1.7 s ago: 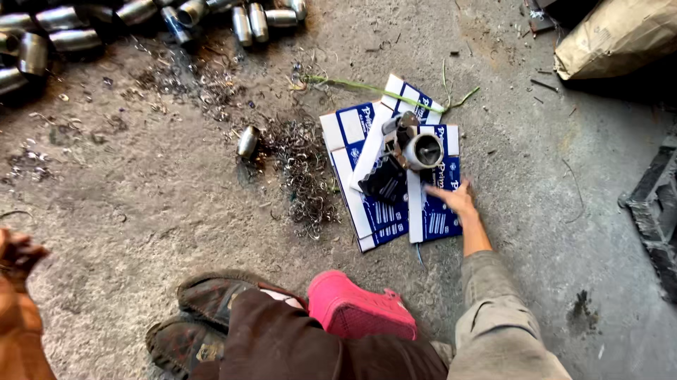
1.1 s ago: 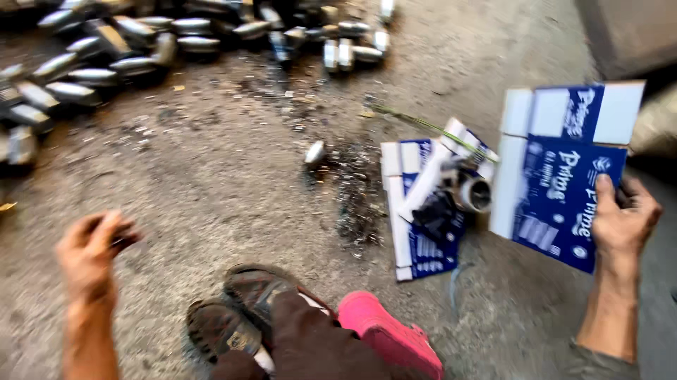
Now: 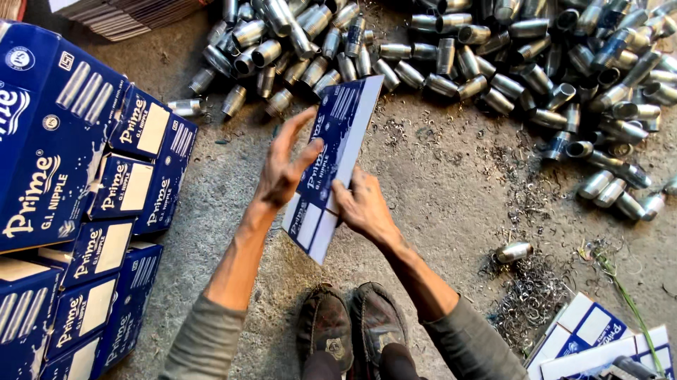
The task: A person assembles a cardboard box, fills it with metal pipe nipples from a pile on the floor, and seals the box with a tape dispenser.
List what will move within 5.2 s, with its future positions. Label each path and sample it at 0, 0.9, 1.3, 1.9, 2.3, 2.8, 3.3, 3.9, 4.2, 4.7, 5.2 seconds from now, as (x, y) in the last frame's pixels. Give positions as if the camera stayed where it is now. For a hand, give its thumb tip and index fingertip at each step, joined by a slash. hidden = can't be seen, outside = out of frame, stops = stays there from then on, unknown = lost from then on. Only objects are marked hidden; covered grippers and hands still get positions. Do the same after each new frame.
blue and white cardboard box: (333, 167) (334, 188) (396, 188) (410, 168) (498, 187) (555, 244) (570, 268) (571, 271) (501, 244) (393, 198) (428, 188)
left hand: (325, 144)/(321, 109) (279, 214)/(272, 191) (277, 222)/(266, 201) (288, 227)/(278, 207) (277, 228)/(264, 209) (265, 233)/(253, 216) (262, 234)/(250, 217) (267, 236)/(255, 222) (285, 231)/(272, 216) (326, 196)/(315, 175) (332, 160)/(320, 141)
right hand: (330, 187)/(335, 187) (340, 202)/(346, 212) (404, 194)/(404, 206) (429, 178)/(420, 180) (511, 188)/(495, 199) (577, 255)/(577, 261) (584, 273)/(579, 274) (591, 282)/(584, 288) (516, 256)/(512, 255) (418, 223)/(420, 222) (432, 214)/(448, 229)

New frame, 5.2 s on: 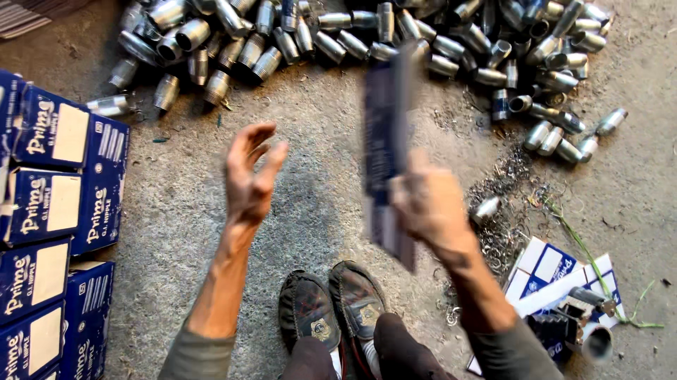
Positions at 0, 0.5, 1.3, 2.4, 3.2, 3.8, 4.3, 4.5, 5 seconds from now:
blue and white cardboard box: (389, 158) (283, 187) (318, 163) (310, 159) (303, 158) (309, 154) (320, 166) stops
tape dispenser: (571, 327) (571, 327) (571, 327) (571, 327) (571, 327) (581, 323) (518, 103) (275, 51) (182, 95)
left hand: (287, 142)/(272, 124) (278, 128)/(236, 98) (303, 135)/(281, 139) (308, 116)/(264, 116) (299, 133)/(254, 129) (297, 128)/(252, 127) (299, 133)/(250, 128) (301, 130)/(246, 126) (293, 128)/(241, 127)
right hand: (396, 184)/(414, 196) (303, 216)/(301, 179) (349, 219)/(363, 164) (337, 202)/(325, 178) (351, 205)/(349, 177) (563, 308)/(545, 314) (507, 171)/(513, 164) (335, 92)/(352, 78) (282, 124)/(299, 103)

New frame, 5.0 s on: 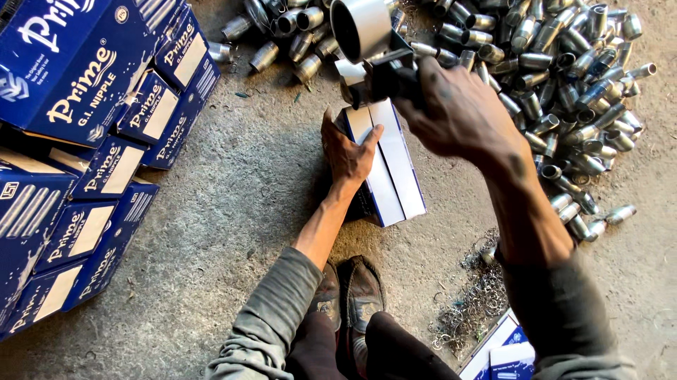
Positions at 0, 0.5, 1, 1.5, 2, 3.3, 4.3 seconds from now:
tape dispenser: (376, 58) (406, 155) (420, 266) (414, 283) (419, 284) (594, 356) (594, 356)
left hand: (379, 123)/(327, 108) (351, 123)/(331, 106) (358, 127)/(337, 111) (421, 196)/(425, 172) (422, 194)/(426, 173) (445, 198)/(437, 136) (318, 129)/(329, 139)
right hand: (400, 112)/(414, 102) (399, 226)/(414, 217) (412, 313)/(418, 304) (388, 306)/(409, 295) (398, 314)/(404, 311) (545, 344)/(511, 332) (433, 208)/(431, 190)

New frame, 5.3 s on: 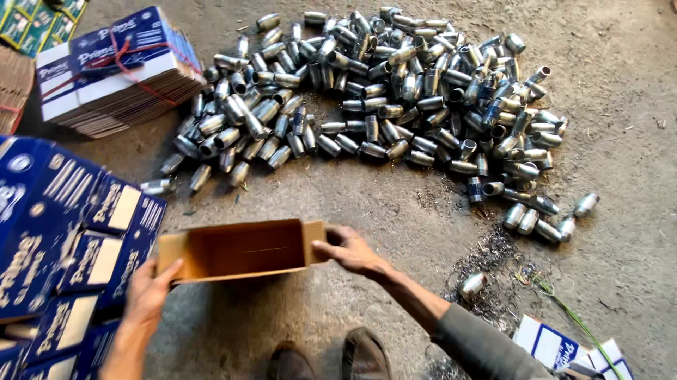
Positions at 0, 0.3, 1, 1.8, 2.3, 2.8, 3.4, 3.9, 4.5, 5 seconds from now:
blue and white cardboard box: (243, 251) (261, 253) stops
bunch of metal pipe nipples: (376, 69) (376, 69) (376, 69) (433, 50) (422, 79) (407, 112) (385, 185) (375, 207) stops
bunch of metal pipe nipples: hidden hidden hidden hidden hidden (498, 92) (498, 92) (498, 92) (495, 89) (472, 103)
left hand: (180, 257)/(178, 251) (151, 232)/(102, 223) (420, 11)/(401, 14) (439, 25)/(428, 19) (432, 36)/(422, 41) (425, 59)/(416, 64) (405, 145)/(403, 132) (498, 59)/(485, 59) (494, 76)/(488, 73) (479, 82)/(470, 77)
right hand: (317, 240)/(313, 229) (309, 194)/(325, 217) (489, 5)/(490, 12) (449, 20)/(458, 24) (439, 41)/(443, 45) (430, 57)/(427, 62) (409, 158)/(413, 142) (541, 61)/(544, 64) (518, 75)/(518, 71) (501, 92)/(490, 83)

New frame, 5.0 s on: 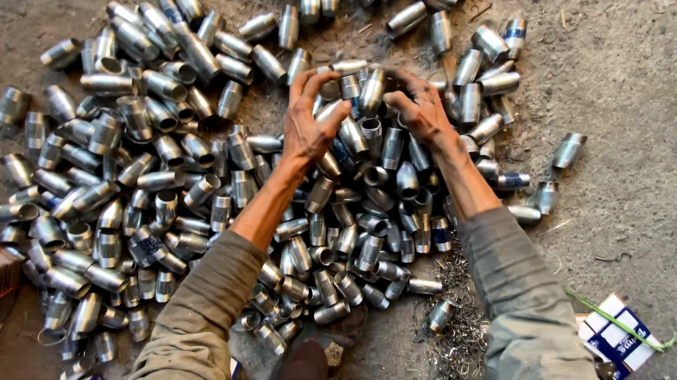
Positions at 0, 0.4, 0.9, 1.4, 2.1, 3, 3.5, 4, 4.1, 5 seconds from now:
blue and white cardboard box: (235, 368) (235, 368) (235, 368) (235, 368) (235, 368) outside outside outside stops
bunch of metal pipe nipples: (362, 111) (353, 123) (347, 136) (311, 249) (293, 279) stops
left hand: (348, 106)/(338, 77) (338, 108)/(340, 84) (334, 144)/(340, 116) (283, 295)/(262, 270) outside outside outside outside outside (294, 356)/(275, 346)
right hand: (392, 98)/(373, 71) (384, 109)/(374, 81) (361, 112)/(353, 125) (289, 274)/(297, 238) outside (263, 363)/(258, 358) (239, 327)/(235, 331) (283, 378)/(283, 365) (359, 374)/(366, 357) (291, 340)/(292, 335)

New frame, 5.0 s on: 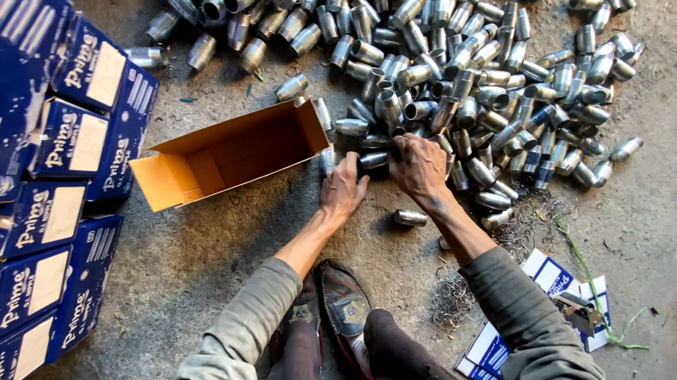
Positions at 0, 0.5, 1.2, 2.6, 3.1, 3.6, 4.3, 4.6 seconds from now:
metal pipe nipple: (373, 160) (372, 162) (437, 183) (458, 163) (455, 144) (498, 109) (370, 187) (393, 202)
metal pipe nipple: hidden hidden (369, 105) (376, 101) (384, 88) (380, 138) (346, 200) (408, 198)
left hand: (367, 183)/(359, 162) (366, 179)/(361, 170) (421, 200)/(417, 187) (385, 112)/(380, 94) (385, 104)/(381, 85) (383, 150)/(383, 122) (360, 205)/(344, 182) (349, 194)/(336, 173)
right hand: (391, 155)/(394, 152) (387, 180)/(387, 153) (441, 198)/(446, 177) (450, 168)/(446, 167) (453, 153)/(443, 151) (475, 114)/(496, 96) (369, 184)/(361, 172) (407, 196)/(399, 182)

